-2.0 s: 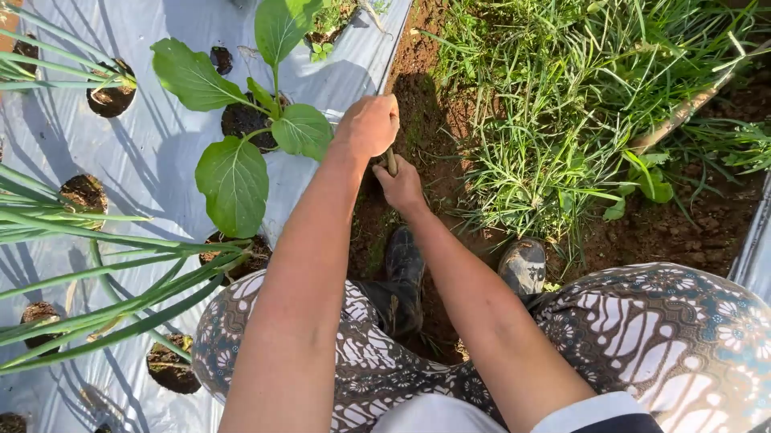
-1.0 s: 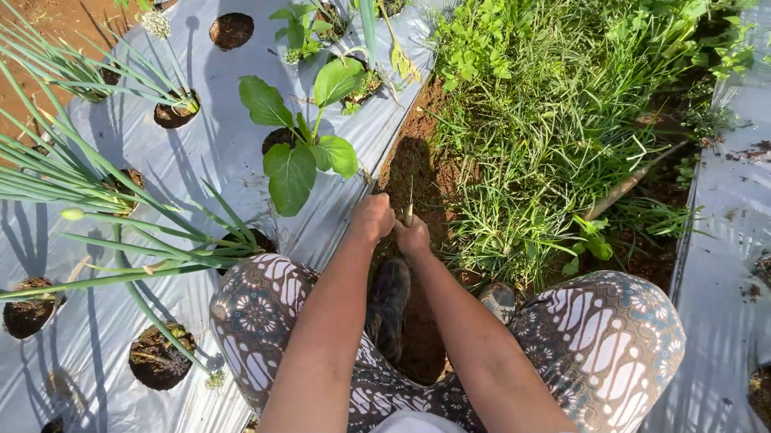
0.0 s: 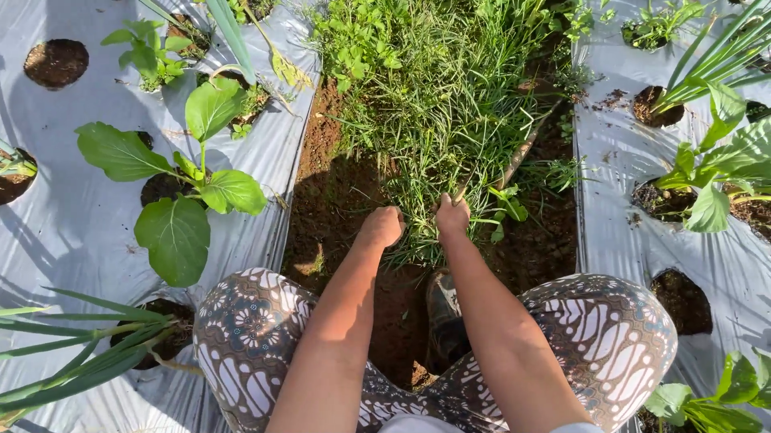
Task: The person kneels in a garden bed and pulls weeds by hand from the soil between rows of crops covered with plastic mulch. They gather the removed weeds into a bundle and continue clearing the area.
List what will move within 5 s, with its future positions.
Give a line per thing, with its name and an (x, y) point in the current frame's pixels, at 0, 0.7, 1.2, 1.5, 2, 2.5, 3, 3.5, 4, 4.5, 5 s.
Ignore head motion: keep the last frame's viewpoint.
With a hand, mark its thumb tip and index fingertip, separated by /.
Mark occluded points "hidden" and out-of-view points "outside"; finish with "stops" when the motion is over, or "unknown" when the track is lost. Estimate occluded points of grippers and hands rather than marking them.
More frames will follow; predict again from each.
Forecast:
small weeding knife: (459, 195) (404, 165) (409, 166) (395, 154) (307, 119) (264, 115) (254, 116) (258, 121) (266, 115) (266, 111) (272, 110)
left hand: (399, 219)/(399, 227) (376, 188)/(375, 188) (383, 191)/(383, 192) (382, 168)/(380, 167) (282, 151)/(280, 146) (249, 153)/(257, 159) (243, 152)/(246, 157) (239, 148)/(238, 154) (238, 140)/(234, 146) (235, 145)/(229, 151) (235, 121)/(225, 129)
right hand: (446, 195)/(444, 198) (395, 170)/(401, 179) (399, 176)/(406, 187) (382, 157)/(394, 168) (322, 138)/(328, 149) (275, 127)/(286, 136) (263, 122)/(267, 131) (265, 128)/(273, 136) (266, 127)/(281, 130) (276, 130)/(288, 129) (277, 131)/(289, 131)

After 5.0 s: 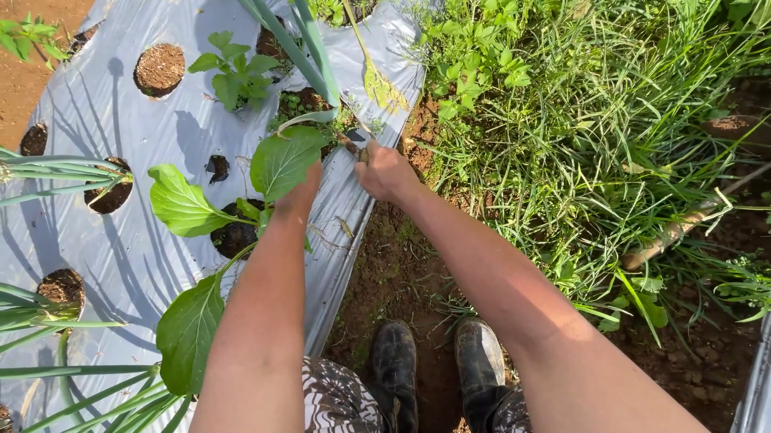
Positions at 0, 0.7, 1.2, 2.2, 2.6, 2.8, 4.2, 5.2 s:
small weeding knife: (353, 147) (351, 155) (349, 157) (323, 152) (317, 148) (316, 147) (347, 144) (359, 139)
small tuft of leafy weeds: hidden (325, 139) (325, 139) (325, 139) (292, 116) (293, 114) (297, 108) (323, 119)
left hand: (319, 137)/(309, 141) (300, 142)/(293, 119) (304, 130)/(293, 122) (294, 128)/(279, 121) (293, 132)/(281, 126) (296, 135)/(285, 121) (305, 155)/(307, 141) (340, 123)/(318, 125)
right hand: (353, 174)/(368, 172) (348, 171)/(361, 172) (351, 172)/(355, 169) (322, 161)/(315, 148) (317, 158)/(309, 154) (312, 155)/(305, 154) (348, 151)/(344, 136) (380, 150)/(372, 137)

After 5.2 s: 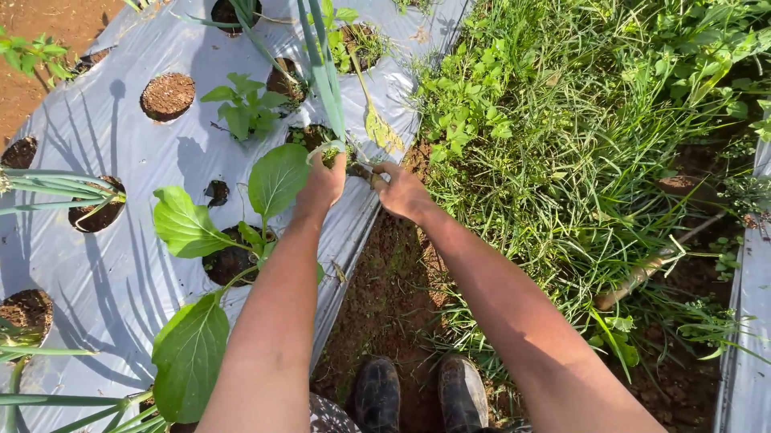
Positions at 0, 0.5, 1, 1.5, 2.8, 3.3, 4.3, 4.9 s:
small weeding knife: (364, 173) (378, 168) (385, 167) (377, 164) (364, 153) (365, 154) (368, 154) (363, 161)
small tuft of leafy weeds: (330, 153) (348, 157) (369, 149) (358, 153) (345, 155) (348, 158) (300, 141) (321, 150)
left hand: (345, 157)/(322, 158) (355, 169)/(339, 166) (364, 180)/(357, 170) (361, 173)/(347, 159) (338, 175)/(323, 170) (347, 173)/(339, 178) (340, 176)/(335, 179) (329, 166)/(324, 169)

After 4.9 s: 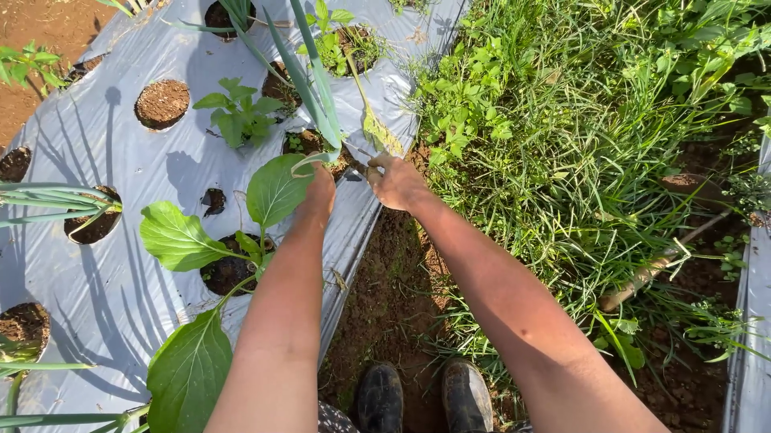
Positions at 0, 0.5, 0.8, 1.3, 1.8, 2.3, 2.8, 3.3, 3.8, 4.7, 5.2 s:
small weeding knife: (360, 166) (362, 170) (373, 168) (389, 170) (443, 191) (543, 238) (558, 294) (584, 336) (620, 431) (573, 377) (522, 365)
small tuft of leafy weeds: (318, 154) (337, 162) (351, 168) (361, 167) (438, 168) (518, 219) hidden hidden hidden hidden hidden
bundle of pulled grass and weeds: (476, 330) (476, 330) (476, 330) (476, 330) (476, 330) (476, 330) (476, 330) (476, 330) (476, 330) (556, 359) (564, 327)
left hand: (326, 170)/(321, 174) (328, 174)/(320, 175) (344, 172)/(341, 169) (360, 186)/(360, 173) (428, 187)/(428, 181) (512, 241)/(505, 242) (532, 305)/(528, 302) (550, 291)/(541, 311) (570, 386)/(570, 375) (536, 312)/(503, 295) (571, 338)/(515, 295)
right hand: (377, 188)/(368, 182) (380, 181)/(372, 168) (392, 181)/(382, 166) (407, 177)/(399, 167) (441, 200)/(441, 191) (533, 246)/(533, 240) (558, 307)/(555, 300) (582, 345)/(583, 328) outside/(613, 425) (558, 393)/(577, 379) (510, 374)/(524, 356)

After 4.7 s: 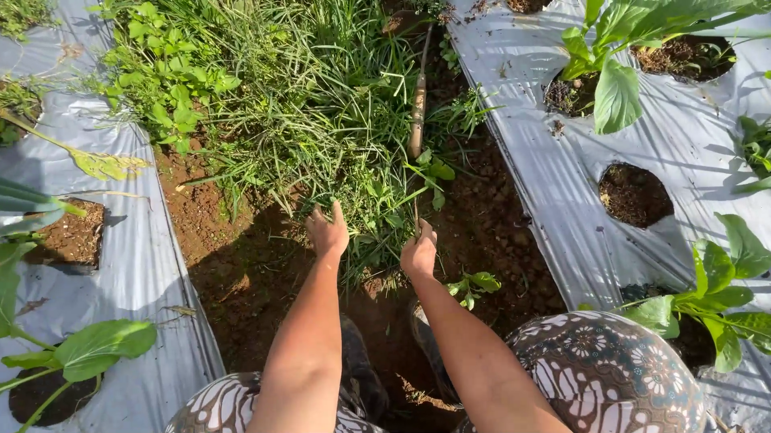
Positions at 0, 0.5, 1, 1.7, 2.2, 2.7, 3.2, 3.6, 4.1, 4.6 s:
small weeding knife: (417, 223) (387, 244) (394, 237) (423, 239) (422, 203) (394, 198) (378, 219) (369, 205) (381, 196) (388, 162)
bundle of pulled grass and weeds: (371, 223) (363, 202) (339, 208) (404, 215) (392, 217) (379, 224) (363, 229) (354, 226) (373, 233) (372, 203)
left hand: (336, 202)/(318, 209) (378, 199)/(334, 201) (344, 220)/(313, 214) (382, 240)/(376, 212) (360, 223)/(372, 216) (358, 230)/(369, 216) (348, 231)/(334, 217) (337, 230)/(346, 233) (376, 217)/(350, 221) (330, 203)/(344, 210)
right hand: (415, 242)/(421, 221) (383, 257)/(385, 237) (393, 251)/(392, 230) (415, 245)/(425, 230) (417, 220)/(424, 198) (392, 219)/(387, 210) (375, 240)/(373, 247) (366, 230)/(371, 233) (381, 208)/(388, 210) (353, 216)/(396, 185)

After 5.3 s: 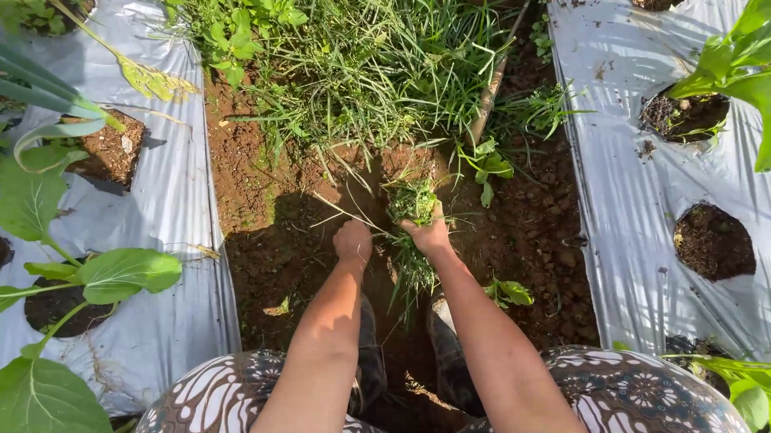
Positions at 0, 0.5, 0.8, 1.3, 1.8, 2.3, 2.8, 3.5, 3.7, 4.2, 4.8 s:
small weeding knife: (436, 207) (424, 217) hidden hidden hidden hidden hidden (439, 170) (434, 193) (427, 178) (382, 220)
bundle of pulled grass and weeds: (413, 212) (406, 214) (402, 219) (414, 200) (421, 196) (412, 218) stops
left hand: (366, 229)/(362, 239) (358, 224)/(364, 232) (356, 218)/(361, 229) (359, 216)/(361, 223) (358, 211)/(369, 219) (361, 208)/(369, 219) (362, 214)/(368, 223) (359, 215)/(361, 226) (359, 216)/(361, 228) (357, 216)/(361, 226) (350, 218)/(354, 222)
right hand: (401, 220)/(436, 205) (390, 229)/(423, 217) (389, 249)/(406, 210) (425, 234)/(433, 193) (414, 206)/(427, 196) (428, 206)/(433, 197) (428, 200)/(434, 188) (449, 200)/(447, 164) (440, 213)/(443, 182) (430, 194)/(432, 182) (382, 230)/(386, 225)

